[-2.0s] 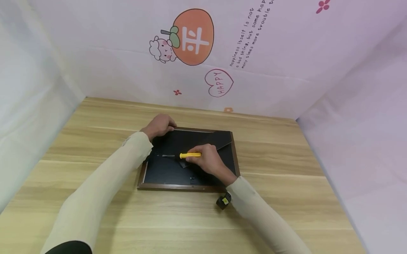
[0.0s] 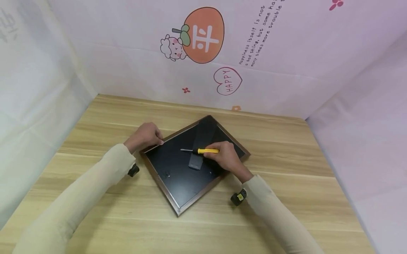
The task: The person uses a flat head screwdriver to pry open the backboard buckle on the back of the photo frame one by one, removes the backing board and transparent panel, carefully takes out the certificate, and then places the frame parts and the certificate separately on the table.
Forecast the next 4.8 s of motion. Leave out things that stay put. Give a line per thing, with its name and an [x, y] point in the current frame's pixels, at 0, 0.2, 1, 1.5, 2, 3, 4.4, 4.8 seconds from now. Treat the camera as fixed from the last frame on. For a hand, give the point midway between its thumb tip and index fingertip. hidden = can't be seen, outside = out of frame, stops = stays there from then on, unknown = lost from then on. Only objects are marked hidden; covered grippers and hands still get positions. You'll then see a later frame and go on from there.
yellow-handled flat head screwdriver: [201, 151] [202, 151] [201, 151] [201, 150] [202, 151] [202, 151] [210, 150] [211, 149]
left hand: [166, 143] [165, 144] [159, 154] [164, 151] [190, 128] [189, 123] [176, 119] [171, 122]
right hand: [209, 153] [209, 153] [209, 152] [209, 152] [210, 153] [210, 153] [217, 153] [219, 152]

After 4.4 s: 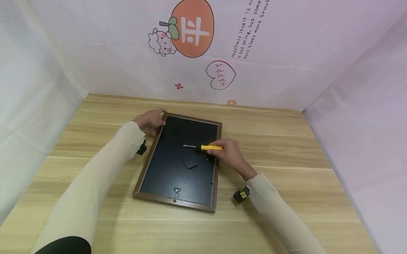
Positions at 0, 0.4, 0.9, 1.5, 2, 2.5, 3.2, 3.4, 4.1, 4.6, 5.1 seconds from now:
wooden photo frame: [183, 158] [184, 159] [182, 160] [183, 160] [182, 160] [183, 160] [186, 159] [187, 158] [189, 154] stops
left hand: [170, 117] [164, 120] [154, 123] [156, 123] [169, 122] [169, 122] [158, 128] [155, 130] [151, 135] [148, 140] [153, 137]

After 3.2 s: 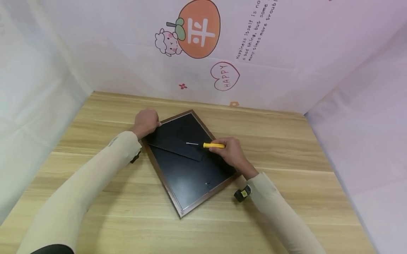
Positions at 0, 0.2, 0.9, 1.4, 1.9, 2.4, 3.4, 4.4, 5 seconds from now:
wooden photo frame: [189, 159] [190, 157] [192, 153] [193, 152] [193, 151] [192, 152] [191, 153] [194, 156] [194, 157]
yellow-handled flat head screwdriver: [206, 145] [206, 145] [206, 145] [204, 145] [203, 145] [203, 145] [203, 145] [202, 146] [197, 147]
left hand: [162, 127] [159, 129] [155, 134] [152, 139] [157, 136] [165, 123] [159, 127] [159, 137] [158, 141]
right hand: [214, 147] [214, 147] [214, 147] [212, 147] [212, 147] [212, 147] [211, 147] [210, 147] [205, 148]

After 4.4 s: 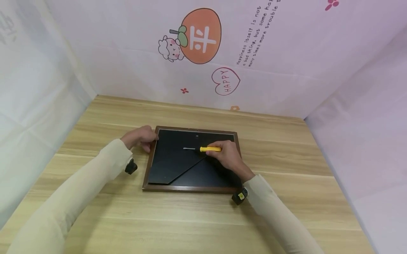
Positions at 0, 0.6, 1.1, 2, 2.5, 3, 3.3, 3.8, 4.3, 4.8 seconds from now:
yellow-handled flat head screwdriver: [203, 149] [198, 150] [189, 150] [177, 152] [178, 151] [177, 150] [177, 150] [176, 150] [172, 146] [167, 144]
right hand: [211, 150] [206, 151] [198, 151] [186, 151] [186, 151] [185, 150] [185, 150] [184, 150] [176, 146] [170, 144]

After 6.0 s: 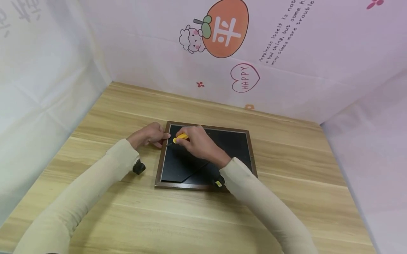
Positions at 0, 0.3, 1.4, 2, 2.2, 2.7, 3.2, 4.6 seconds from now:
yellow-handled flat head screwdriver: [177, 139] [172, 135] [179, 139] [179, 141] [179, 138] [194, 143] [204, 148] [210, 148]
left hand: [169, 137] [169, 137] [170, 137] [171, 138] [171, 137] [172, 131] [180, 125] [183, 130]
right hand: [179, 140] [172, 138] [181, 139] [181, 141] [183, 139] [198, 144] [211, 150] [219, 152]

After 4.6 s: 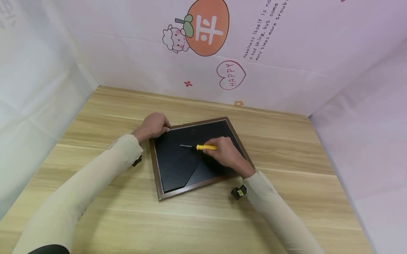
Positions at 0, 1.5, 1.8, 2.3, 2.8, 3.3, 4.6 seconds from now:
wooden photo frame: [198, 155] [196, 153] [196, 154] [197, 153] [196, 154] [193, 152] [193, 145]
yellow-handled flat head screwdriver: [200, 147] [199, 146] [197, 147] [199, 147] [199, 147] [199, 147] [190, 151]
left hand: [172, 130] [161, 145] [170, 136] [180, 129] [177, 129] [173, 131] [167, 135]
right hand: [208, 149] [207, 149] [206, 150] [207, 150] [208, 150] [207, 150] [198, 152]

